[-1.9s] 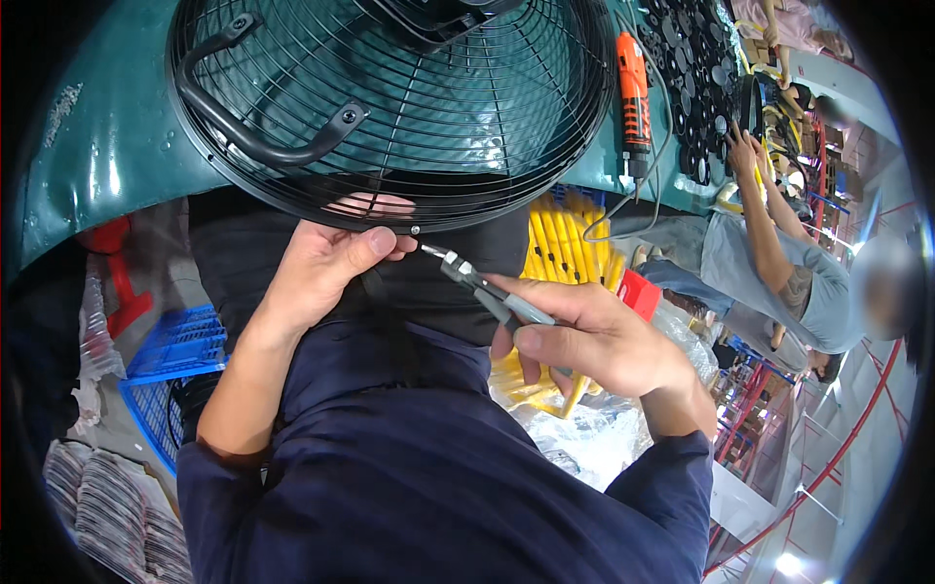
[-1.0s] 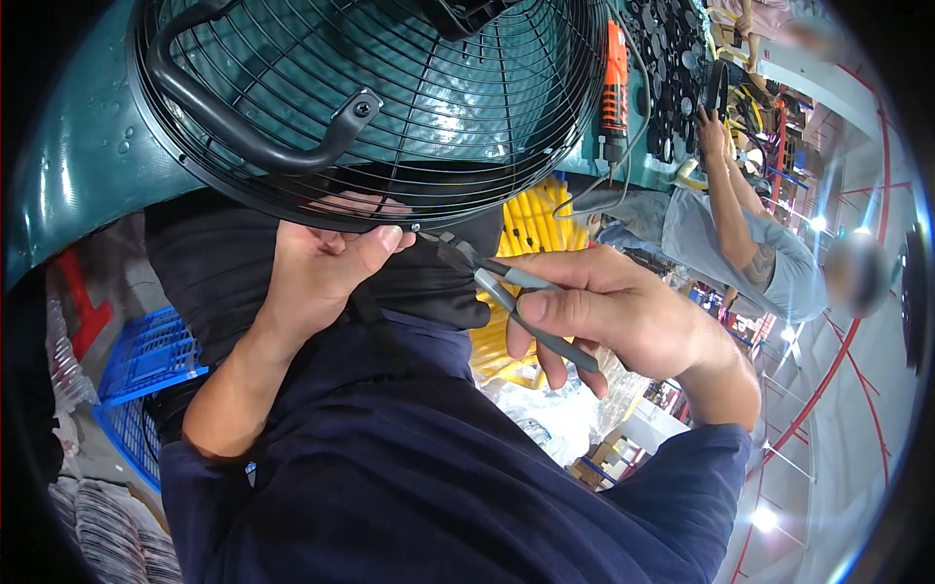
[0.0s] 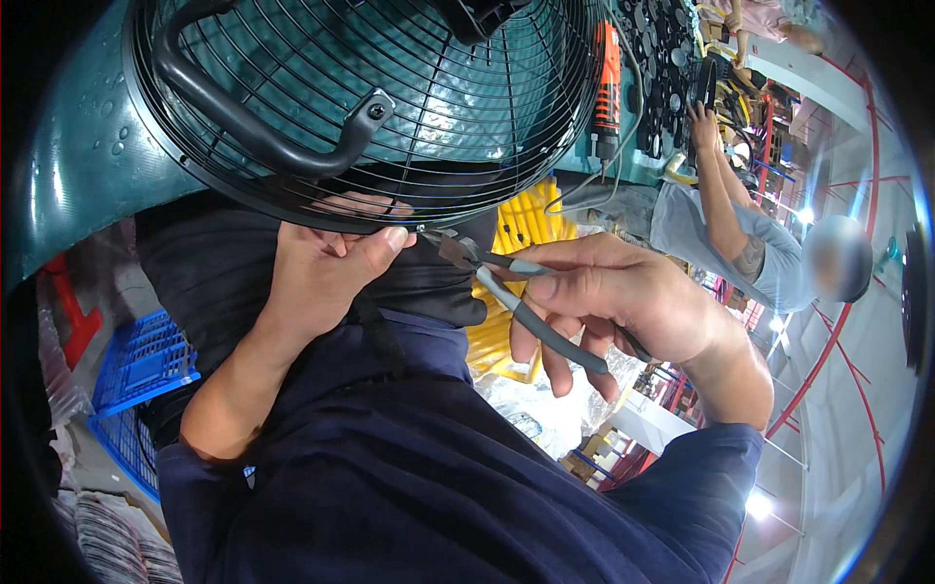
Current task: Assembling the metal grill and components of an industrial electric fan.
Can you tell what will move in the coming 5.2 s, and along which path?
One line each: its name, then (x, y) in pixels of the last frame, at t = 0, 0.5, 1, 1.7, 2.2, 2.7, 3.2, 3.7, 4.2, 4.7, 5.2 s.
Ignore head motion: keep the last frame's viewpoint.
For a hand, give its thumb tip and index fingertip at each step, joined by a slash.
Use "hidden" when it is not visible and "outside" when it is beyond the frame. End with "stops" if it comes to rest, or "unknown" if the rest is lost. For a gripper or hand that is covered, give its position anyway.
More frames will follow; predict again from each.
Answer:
gray-handled cutting pliers: (492, 269) (492, 267) (492, 261) (493, 265) (494, 253) (489, 252) (477, 261) (486, 262) (442, 233) (495, 252) (492, 250)
right hand: (545, 285)/(511, 307) (545, 278)/(526, 306) (547, 264)/(532, 303) (542, 299)/(550, 333) (534, 298)/(539, 314) (537, 303)/(527, 285) (558, 314)/(508, 230) (556, 319)/(525, 253) (561, 278)/(496, 232) (547, 298)/(518, 257) (541, 295)/(519, 260)

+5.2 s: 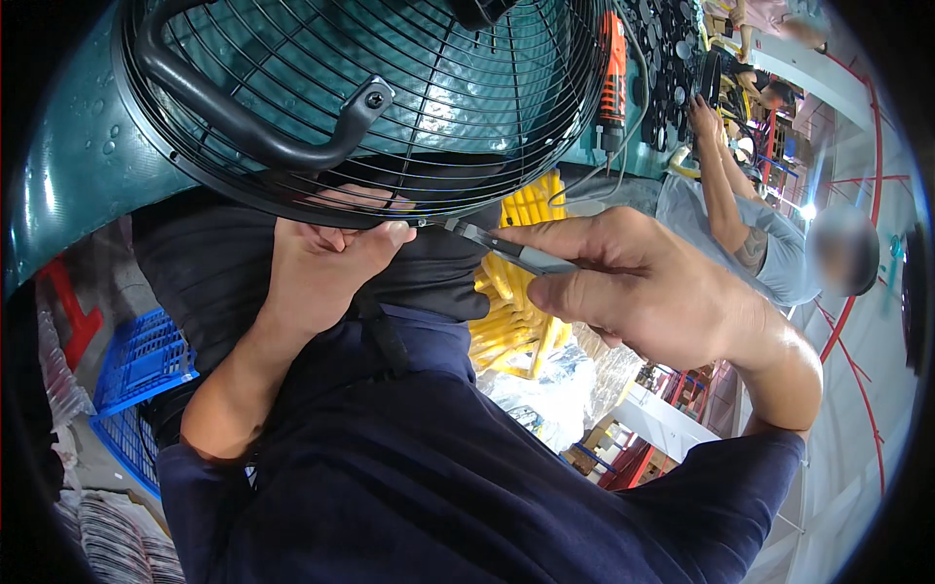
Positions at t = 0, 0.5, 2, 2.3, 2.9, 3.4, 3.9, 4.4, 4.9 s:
black round wire fan grill with handle and bracket: (365, 66) (366, 66) (397, 65) (393, 67) (389, 74) (391, 73) (395, 64) (399, 62) (392, 66)
gray-handled cutting pliers: (497, 244) (495, 245) (437, 287) (436, 283) (435, 290) (434, 290) (439, 291) (423, 290) (409, 297)
small silver screw: (422, 222) (422, 222) (399, 221) (399, 222) (402, 225) (403, 224) (413, 222) (403, 223) (393, 226)
left hand: (389, 229)/(396, 198) (392, 228)/(397, 199) (378, 223)/(384, 196) stops
right hand: (548, 292)/(524, 254) (542, 293)/(518, 253) (486, 334)/(398, 324) (479, 320)/(403, 331) (476, 335)/(400, 341) (465, 329)/(397, 334) (476, 338)/(397, 328) (461, 357)/(372, 324) (426, 359)/(378, 306)

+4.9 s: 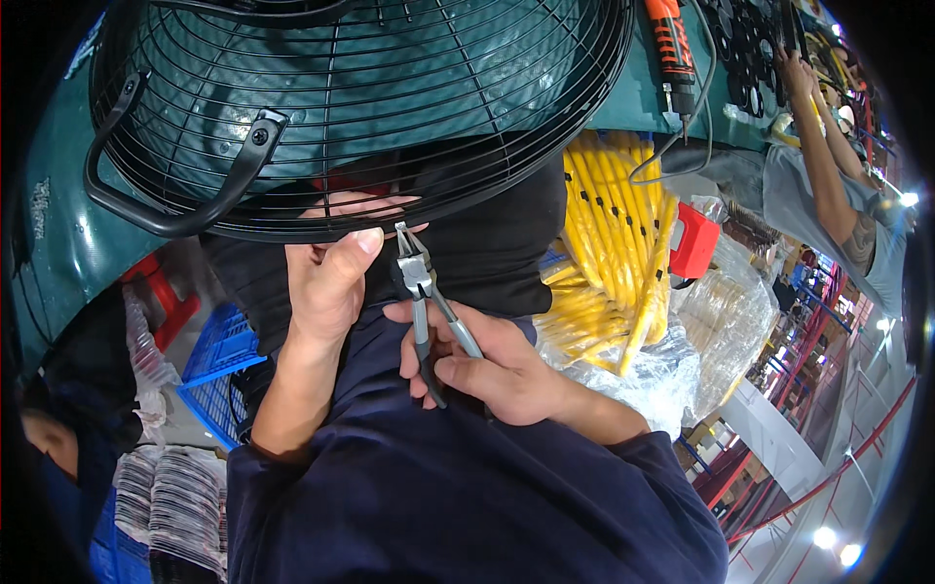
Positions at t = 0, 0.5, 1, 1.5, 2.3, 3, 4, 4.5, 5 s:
black round wire fan grill with handle and bracket: (362, 64) (361, 53) (360, 52) (361, 58) (362, 62) (360, 64) (359, 47) (360, 38) outside
gray-handled cutting pliers: (425, 298) (422, 287) (438, 299) (427, 285) (430, 284) (433, 286) (503, 342) (538, 274) (453, 282)
small silver screw: (400, 226) (397, 221) (400, 222) (399, 223) (398, 224) (399, 225) (486, 288) hidden hidden
left hand: (371, 232)/(384, 195) (361, 227)/(380, 191) (370, 228)/(380, 196) (363, 230)/(383, 193) (360, 233)/(384, 198) (362, 235)/(381, 198) (365, 226)/(377, 181) (371, 238)/(389, 181) (436, 337)/(447, 309)
right hand: (440, 364)/(393, 307) (435, 355)/(406, 326) (471, 387)/(403, 342) (480, 354)/(389, 332) (486, 346)/(400, 335) (486, 350)/(419, 342) (553, 423)/(461, 413) (547, 341)/(512, 288) (492, 363)/(442, 326)

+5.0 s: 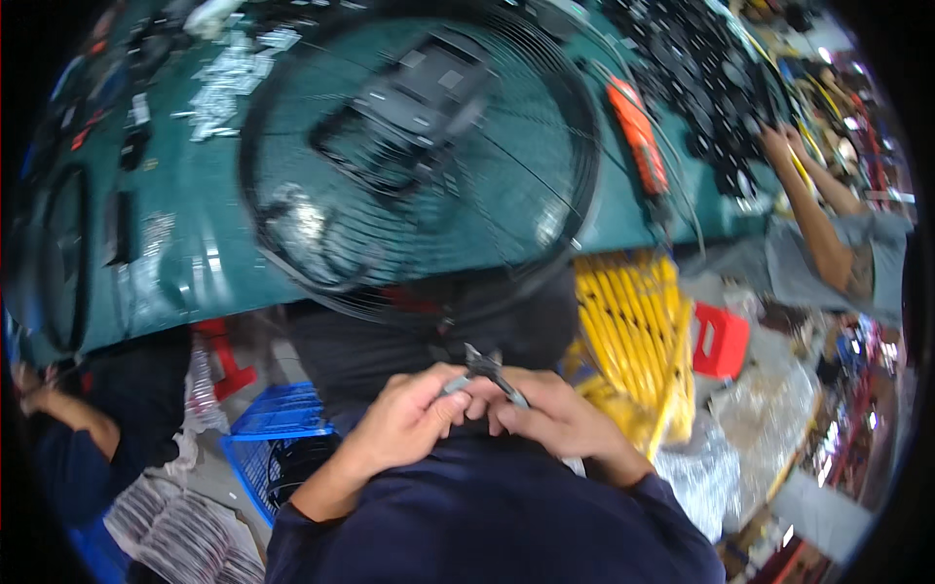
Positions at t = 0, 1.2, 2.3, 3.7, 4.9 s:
gray-handled cutting pliers: (485, 374) (158, 116) stops
orange electric screwdriver: (641, 146) (671, 149) (755, 332) (750, 347) (716, 358)
left hand: (465, 399)/(476, 384) (157, 261)/(152, 258) (155, 256)/(159, 252) (167, 224)/(165, 214) (130, 243)/(130, 237)
right hand: (503, 418)/(470, 391) (667, 156)/(665, 141) (816, 353)/(786, 283) (824, 348)/(784, 314) (805, 385)/(761, 344)

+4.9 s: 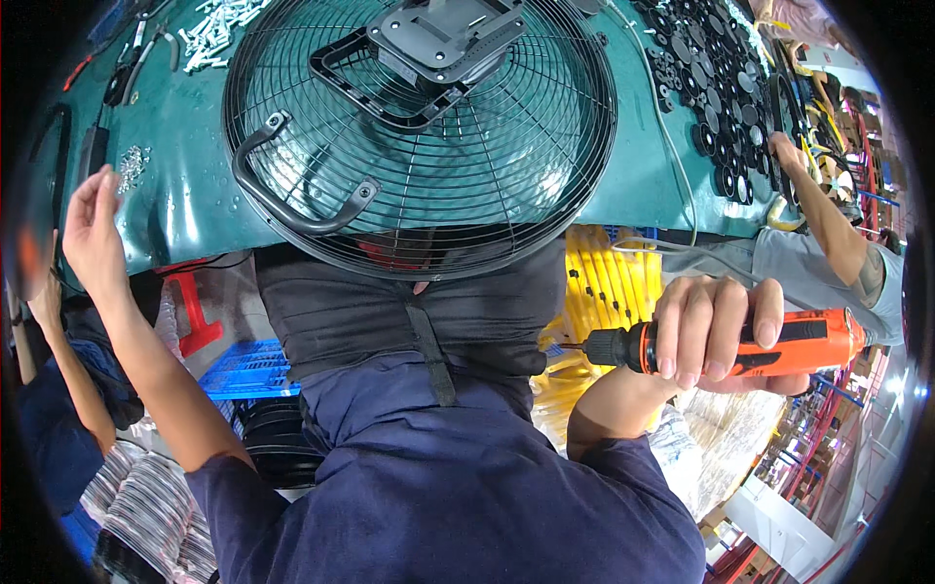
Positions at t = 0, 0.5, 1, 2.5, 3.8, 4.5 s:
black round wire fan grill with handle and bracket: (421, 105) (421, 105) (421, 105) (416, 141) (413, 120) (423, 114)
orange electric screwdriver: (730, 345) (686, 348) (636, 375) (540, 314) (682, 279) (698, 231)
small silver screw: hidden (416, 338) (435, 321) (436, 277) (442, 275) hidden
left hand: (103, 180)/(105, 174) (383, 311)/(400, 320) (419, 300)/(446, 319) (424, 280)/(440, 271) (308, 242)/(371, 240) (380, 293)/(391, 284)
right hand: (803, 385)/(772, 336) (768, 396)/(751, 323) (694, 470)/(697, 373) (592, 425)/(564, 242) (695, 284)/(679, 242) (732, 215)/(705, 178)

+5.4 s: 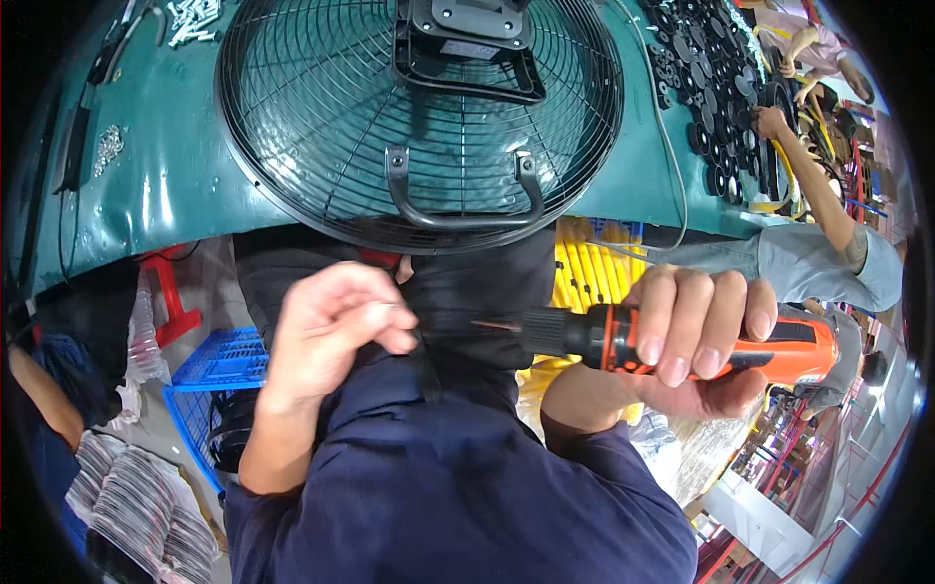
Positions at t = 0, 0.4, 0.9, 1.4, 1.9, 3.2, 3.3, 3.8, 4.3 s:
black round wire fan grill with handle and bracket: (421, 88) (421, 88) (421, 88) (421, 88) (412, 120) (424, 102) (433, 132) (412, 84) (412, 84)
orange electric screwdriver: (687, 342) (658, 358) (642, 336) (632, 299) (602, 267) (625, 273) (621, 287) (683, 227) (672, 266)
small silver screw: hidden (434, 302) (443, 282) (440, 250) (391, 222) (473, 270) hidden hidden hidden
left hand: (372, 299)/(378, 291) (420, 284)/(440, 299) (431, 279)/(451, 275) (433, 258)/(446, 284) (426, 255)/(438, 252) (382, 270)/(412, 261) (405, 314)/(427, 293) (319, 265)/(331, 266) (110, 156)/(106, 157)
right hand: (760, 393)/(768, 321) (718, 430)/(740, 343) (691, 413)/(706, 329) (659, 375)/(678, 273) (625, 327)/(624, 197) (614, 262)/(618, 240) (610, 270)/(610, 248) (707, 216)/(685, 173) (699, 264)/(682, 218)

